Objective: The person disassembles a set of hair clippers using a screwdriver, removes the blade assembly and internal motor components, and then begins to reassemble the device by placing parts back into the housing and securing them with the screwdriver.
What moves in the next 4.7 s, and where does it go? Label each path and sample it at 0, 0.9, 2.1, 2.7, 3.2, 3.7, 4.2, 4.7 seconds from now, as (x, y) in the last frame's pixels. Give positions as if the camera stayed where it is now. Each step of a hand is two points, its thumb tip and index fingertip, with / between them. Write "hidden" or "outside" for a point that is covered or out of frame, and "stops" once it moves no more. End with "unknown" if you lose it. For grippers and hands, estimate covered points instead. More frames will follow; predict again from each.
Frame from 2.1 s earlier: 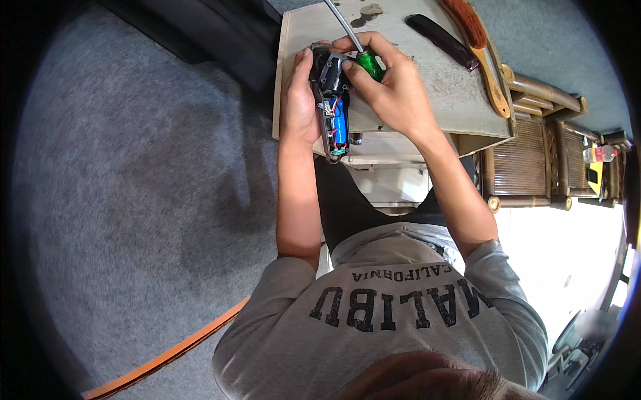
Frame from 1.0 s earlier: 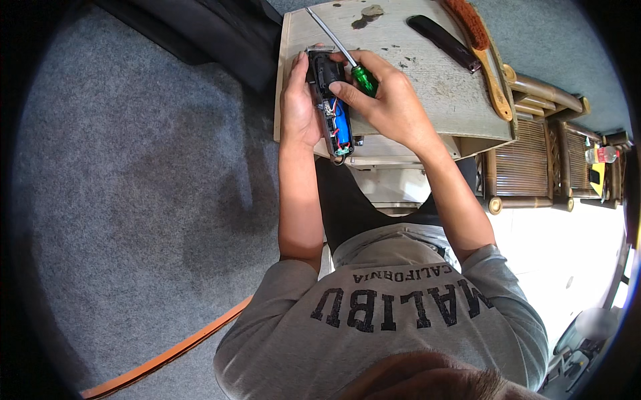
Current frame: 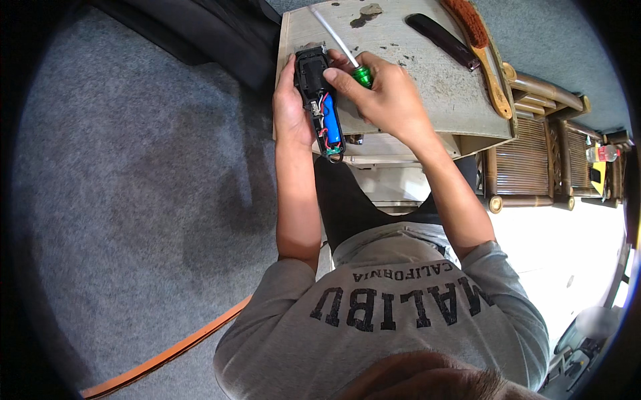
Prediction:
black hair clipper with exposed blue battery: (320, 102) (338, 88) (329, 89) (336, 90) (347, 91) (349, 91) (345, 94) (341, 92)
green-handled screwdriver: (355, 63) (361, 54) (417, 45) (416, 33) (390, 42) (391, 42) (390, 48) (421, 70)
left hand: (290, 58)/(322, 49) (315, 53)/(351, 56) (306, 50)/(346, 55) (327, 58)/(356, 60) (355, 65)/(366, 64) (355, 67)/(367, 65) (356, 69)/(368, 73) (350, 65)/(360, 72)
right hand: (331, 74)/(347, 67) (336, 66)/(350, 78) (411, 61)/(419, 55) (395, 48)/(402, 47) (367, 58)/(371, 61) (365, 60)/(378, 65) (379, 53)/(384, 59) (429, 94)/(428, 71)

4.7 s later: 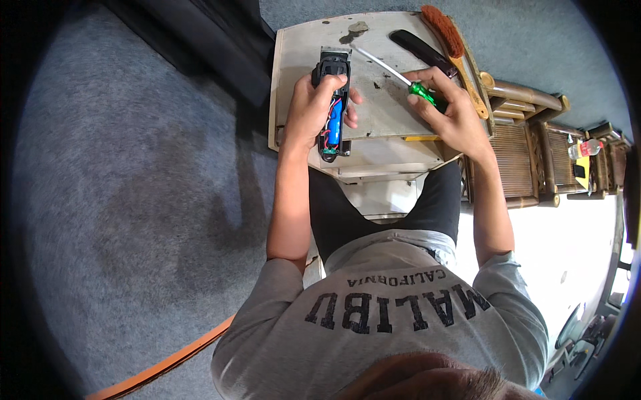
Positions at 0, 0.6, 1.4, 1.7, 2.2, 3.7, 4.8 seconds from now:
black hair clipper with exposed blue battery: (333, 103) (320, 108) stops
green-handled screwdriver: (406, 81) (395, 100) (398, 105) (399, 97) (398, 89) (362, 52) (372, 51)
left hand: (342, 77)/(350, 84) (333, 84)/(335, 93) (337, 83)/(340, 90) (338, 82)/(341, 90) (337, 83)/(342, 90) (336, 83)/(339, 90) (334, 86)/(336, 92)
right hand: (413, 102)/(412, 81) (411, 116)/(403, 98) (419, 119)/(407, 105) (427, 110)/(412, 96) (422, 106)/(409, 91) outside/(384, 7) (375, 35)/(406, 20)

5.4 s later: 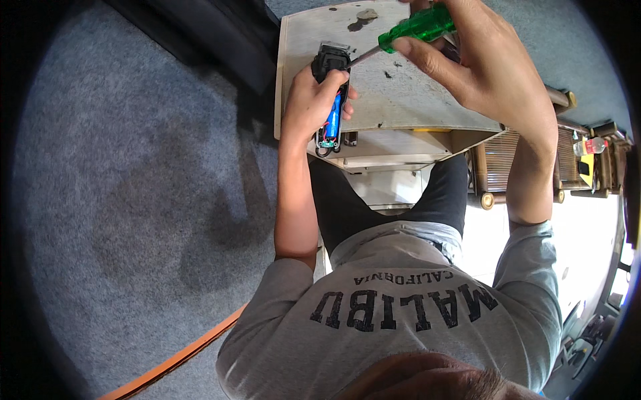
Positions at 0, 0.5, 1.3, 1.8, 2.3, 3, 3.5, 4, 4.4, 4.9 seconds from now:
green-handled screwdriver: (383, 46) (385, 44) (384, 50) (383, 52) (383, 49) (383, 47) (381, 42) (383, 48) (397, 48) (395, 45)
right hand: (393, 18)/outside (374, 42)/(402, 18) (387, 50)/(402, 21) (395, 49)/(405, 20) (385, 51)/(396, 13) (404, 47)/(405, 13) (393, 34)/(422, 15) (390, 42)/(437, 33) (413, 22)/(463, 27) (397, 28)/(438, 18)

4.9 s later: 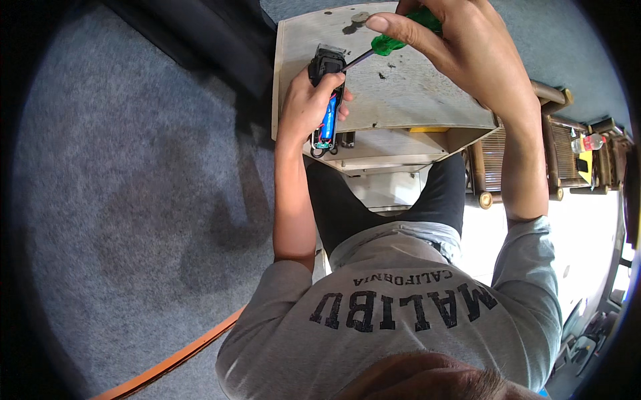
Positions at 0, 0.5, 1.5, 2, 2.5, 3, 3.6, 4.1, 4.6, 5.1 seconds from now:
green-handled screwdriver: (377, 48) (378, 44) (391, 27) (376, 45) (369, 46) (367, 44) (343, 50) (333, 51) (335, 50) (341, 58)
right hand: (377, 32)/(417, 20) (385, 17)/(436, 23) (384, 40)/(393, 33) (373, 54)/(380, 45) (369, 55)/(377, 45) (371, 54)/(380, 47) (331, 69)/(342, 70) (333, 64)/(345, 68) (331, 64)/(338, 61) (333, 67)/(335, 60)

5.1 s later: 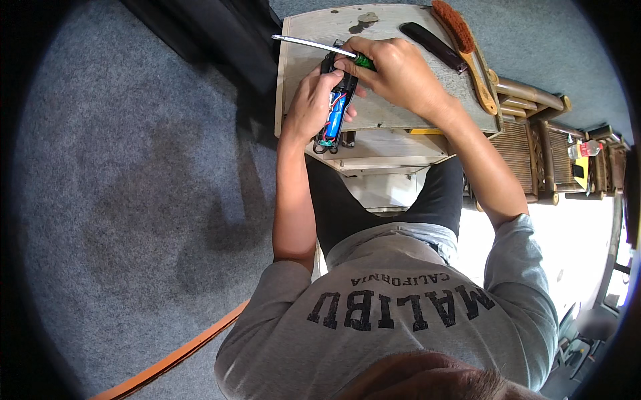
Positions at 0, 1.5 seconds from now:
green-handled screwdriver: (352, 55) (415, 69)
right hand: (342, 64)/(344, 57) (438, 85)/(425, 68)

